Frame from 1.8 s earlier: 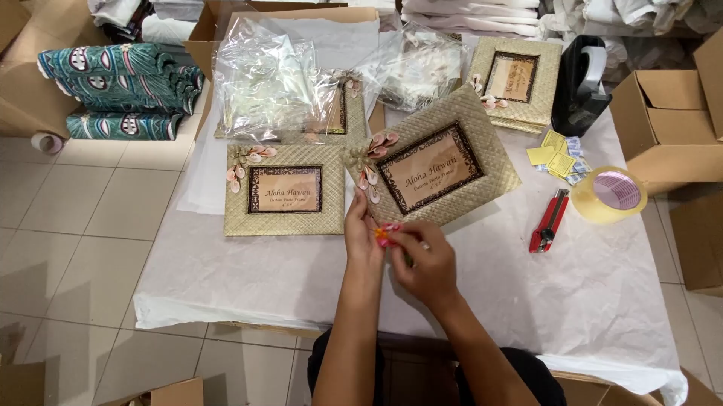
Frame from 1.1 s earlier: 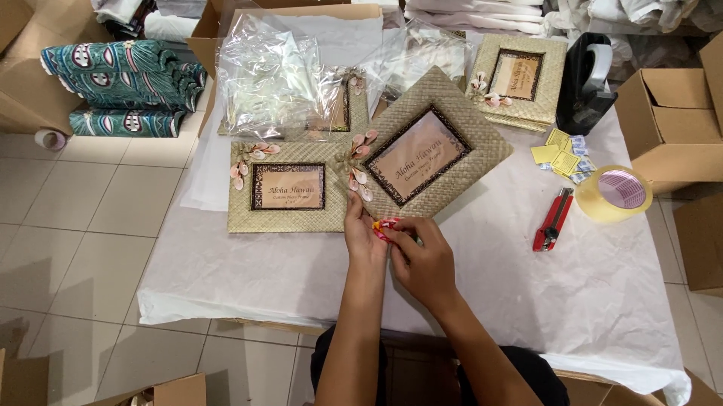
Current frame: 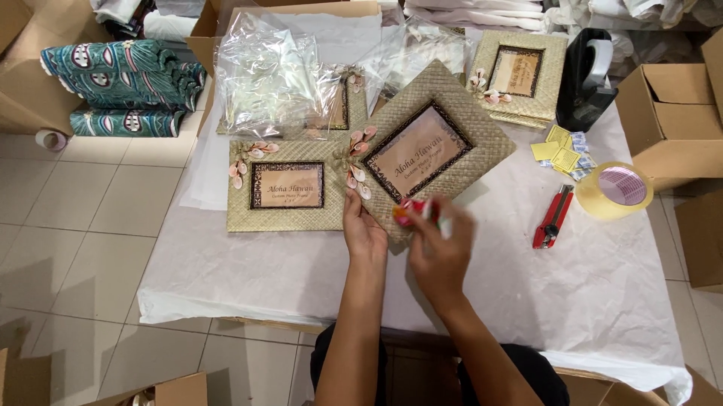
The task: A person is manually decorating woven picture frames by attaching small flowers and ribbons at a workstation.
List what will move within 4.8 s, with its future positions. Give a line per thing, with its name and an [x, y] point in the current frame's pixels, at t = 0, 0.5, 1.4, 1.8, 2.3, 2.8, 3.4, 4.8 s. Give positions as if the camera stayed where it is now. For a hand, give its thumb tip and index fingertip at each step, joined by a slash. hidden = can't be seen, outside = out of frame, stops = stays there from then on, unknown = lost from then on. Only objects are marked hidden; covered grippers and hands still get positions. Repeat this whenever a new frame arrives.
woven photo frame with shell flowers: [418, 152] [429, 153] [445, 156] [436, 151] [430, 152] [431, 151] [431, 151] [434, 158]
red multicolored cloth: [411, 211] [440, 207] [426, 209] [400, 205] [418, 194] [465, 174] [435, 192] [495, 163]
left hand: [349, 189]/[355, 180] [353, 178]/[355, 176] [385, 184]/[381, 172] [370, 187]/[381, 178] [366, 185]/[371, 171] [365, 185]/[363, 166] stops
right hand: [419, 224]/[409, 212] [441, 207]/[449, 200] [426, 215]/[441, 205] [401, 222]/[385, 205] [420, 210]/[407, 193] [474, 196]/[462, 170] [437, 207]/[422, 186] [504, 198]/[493, 164]

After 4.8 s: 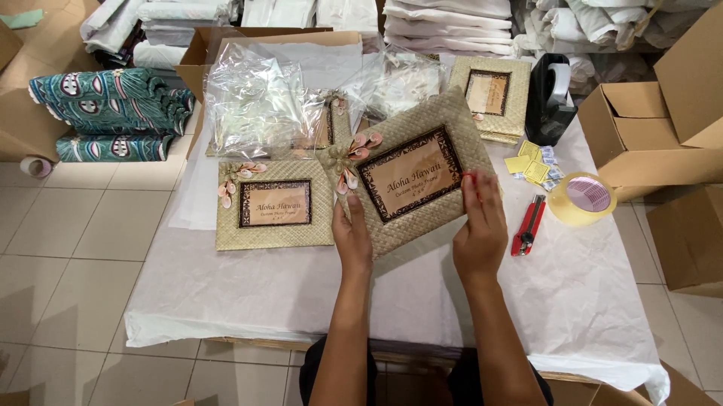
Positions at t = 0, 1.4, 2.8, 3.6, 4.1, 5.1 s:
woven photo frame with shell flowers: [411, 174] [432, 205] [452, 234] stops
red multicolored cloth: [468, 177] [514, 205] [546, 206] [484, 211] [493, 212] [480, 209]
left hand: [349, 198]/[345, 181] [366, 198]/[373, 182] [415, 240]/[403, 215] [427, 242]/[415, 217] [424, 241]/[412, 214] [424, 242]/[412, 211]
right hand: [478, 209]/[465, 178] [509, 199]/[503, 200] [556, 210]/[565, 187] [478, 194]/[480, 190] [497, 194]/[507, 187] [487, 205]/[491, 188]

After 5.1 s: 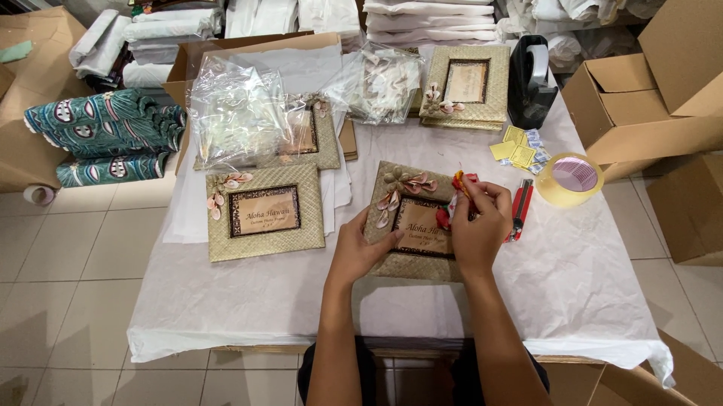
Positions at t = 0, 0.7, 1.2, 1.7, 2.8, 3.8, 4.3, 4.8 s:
red multicolored cloth: [459, 196] [429, 196] [438, 201] [417, 187] [402, 175] [406, 193] [421, 197] [400, 187]
right hand: [466, 191]/[467, 175] [431, 196]/[429, 188] [439, 199]/[437, 190] [407, 200]/[402, 184] [397, 208]/[394, 176] [408, 211]/[400, 197] [427, 211]/[432, 189] [403, 210]/[393, 197]

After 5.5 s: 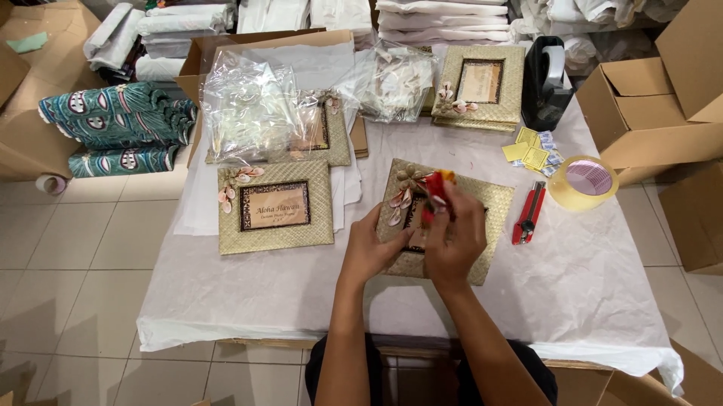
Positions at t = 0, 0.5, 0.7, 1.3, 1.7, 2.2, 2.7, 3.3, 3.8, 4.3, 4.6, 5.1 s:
red multicolored cloth: [437, 189] [414, 186] [416, 188] [413, 197] [413, 200] [410, 205] [403, 218] [417, 198] [392, 195] [398, 204] [396, 204] [416, 187]
left hand: [413, 232]/[405, 212] [412, 230]/[403, 206] [413, 231]/[404, 209] [412, 228]/[404, 208] [407, 230]/[402, 209] [404, 234]/[402, 210] [400, 237]/[400, 213] [405, 235]/[400, 213] [399, 232]/[396, 218] [391, 241]/[392, 241] [402, 236]/[393, 233] [406, 226]/[401, 222]
right hand: [447, 204]/[448, 185] [413, 216]/[399, 198] [412, 215]/[404, 198] [410, 207]/[410, 188] [410, 211]/[401, 200] [408, 217]/[398, 211] [394, 229]/[389, 229] [393, 217]/[386, 204] [390, 220]/[378, 196] [387, 230]/[370, 222] [394, 229]/[381, 212] [397, 218]/[397, 184]

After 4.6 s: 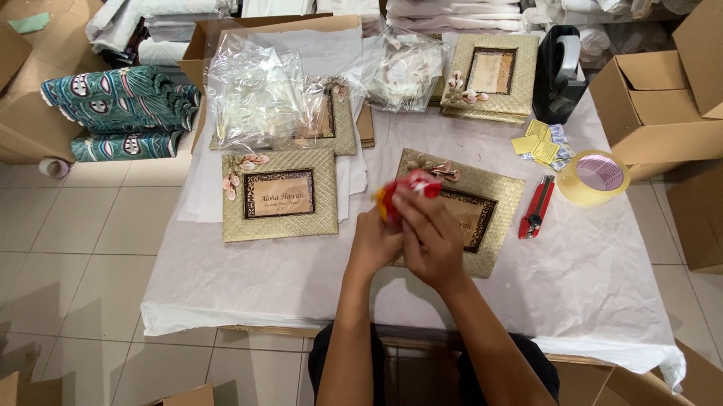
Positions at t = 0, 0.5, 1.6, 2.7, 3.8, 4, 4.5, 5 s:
red multicolored cloth: [407, 193] [427, 176] [439, 181] [451, 190] [427, 188] [429, 169] [426, 184] [438, 167]
left hand: [410, 226]/[400, 222] [415, 216]/[409, 212] [419, 223]/[412, 205] [420, 224]/[409, 212] [422, 225]/[412, 211] [424, 221]/[414, 205] [418, 227]/[409, 211] [429, 226]/[418, 213]
right hand: [404, 219]/[391, 200] [407, 207]/[408, 173] [413, 208]/[408, 180] [461, 196]/[454, 190] [445, 187]/[435, 187] [426, 194]/[413, 175] [428, 200]/[412, 197] [426, 197]/[422, 171]

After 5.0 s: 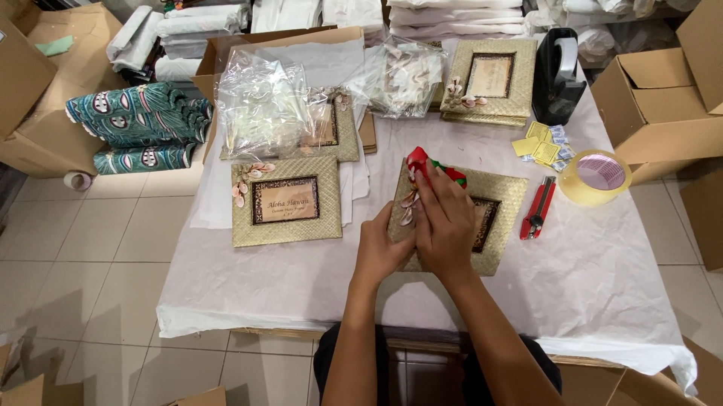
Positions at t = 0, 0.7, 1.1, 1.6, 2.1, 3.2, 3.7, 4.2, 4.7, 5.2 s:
woven photo frame with shell flowers: [456, 218] [447, 215] [447, 214] [442, 211] [434, 208] [423, 203] stops
red multicolored cloth: [432, 169] [424, 185] [427, 167] [410, 197] [411, 198] [413, 178] [457, 180] [410, 204] [431, 213] [417, 214]
left hand: [426, 227]/[415, 214] [417, 222]/[409, 211] [417, 223]/[409, 217] [416, 221]/[402, 204] [393, 206]/[399, 213] [385, 193]/[388, 193] [385, 197]/[387, 210] [385, 196]/[387, 201] [406, 203]/[387, 203] [405, 204]/[385, 201]
right hand: [421, 198]/[416, 173] [425, 206]/[413, 192] [404, 207]/[408, 172] [417, 211]/[405, 201] [410, 210]/[408, 199] [411, 210]/[395, 191] [460, 206]/[449, 188] [405, 223]/[402, 208] [436, 226]/[434, 217] [419, 230]/[415, 222]

